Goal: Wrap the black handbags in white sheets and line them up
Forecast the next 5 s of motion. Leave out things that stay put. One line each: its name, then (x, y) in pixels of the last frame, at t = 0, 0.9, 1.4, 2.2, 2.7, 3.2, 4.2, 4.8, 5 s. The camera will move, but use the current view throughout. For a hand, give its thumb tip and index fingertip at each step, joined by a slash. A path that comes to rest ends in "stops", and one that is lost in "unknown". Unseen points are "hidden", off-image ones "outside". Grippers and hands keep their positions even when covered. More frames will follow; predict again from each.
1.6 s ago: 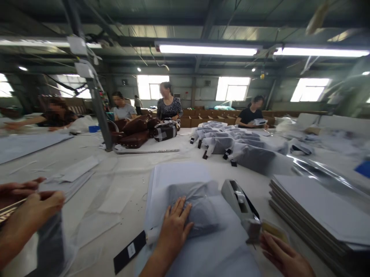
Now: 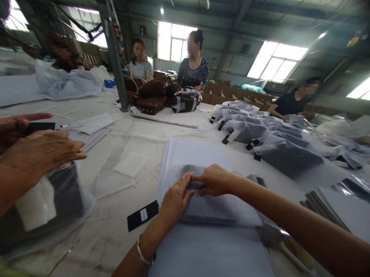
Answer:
black handbag wrapped in white sheet: (209, 198) (212, 199) (210, 193) (207, 161) (268, 152) (297, 164) (297, 170) stops
black handbag wrapped in white sheet: (43, 204) (43, 204) (43, 204) (43, 204) (43, 204) (43, 204) (239, 146) (246, 133) (243, 134)
strip of clear tape: (198, 185) (218, 195) hidden hidden hidden hidden hidden hidden hidden
left hand: (190, 190)/(193, 172) (188, 189)/(196, 178) (200, 213)/(207, 194) (198, 163)/(187, 146) (257, 148)/(250, 135) (256, 172)/(258, 161) (227, 153)/(221, 152) (234, 138)/(229, 135) (230, 147)/(228, 145)
right hand: (203, 192)/(189, 177) (201, 230)/(201, 199) (214, 219)/(209, 199) (226, 162)/(223, 146) (287, 156)/(284, 149) (322, 165)/(325, 160) (240, 168)/(239, 148) (244, 134)/(241, 128) (242, 135)/(241, 130)

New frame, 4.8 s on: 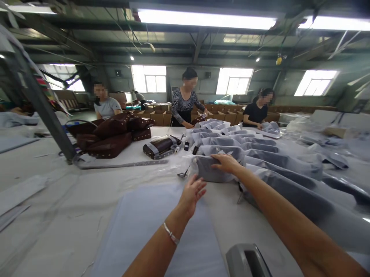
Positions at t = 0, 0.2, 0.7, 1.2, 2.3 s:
black handbag wrapped in white sheet: (215, 168) (214, 169) (221, 172) (221, 177) (221, 177)
white wrapping sheet: (159, 227) (159, 227) (159, 227) (159, 227) outside
left hand: (201, 182)/(197, 175) (198, 198)/(197, 191) (180, 260)/(184, 251) outside unknown
right hand: (215, 166)/(211, 158) (214, 167)/(213, 160) (229, 167)/(222, 155) outside/(212, 242) unknown

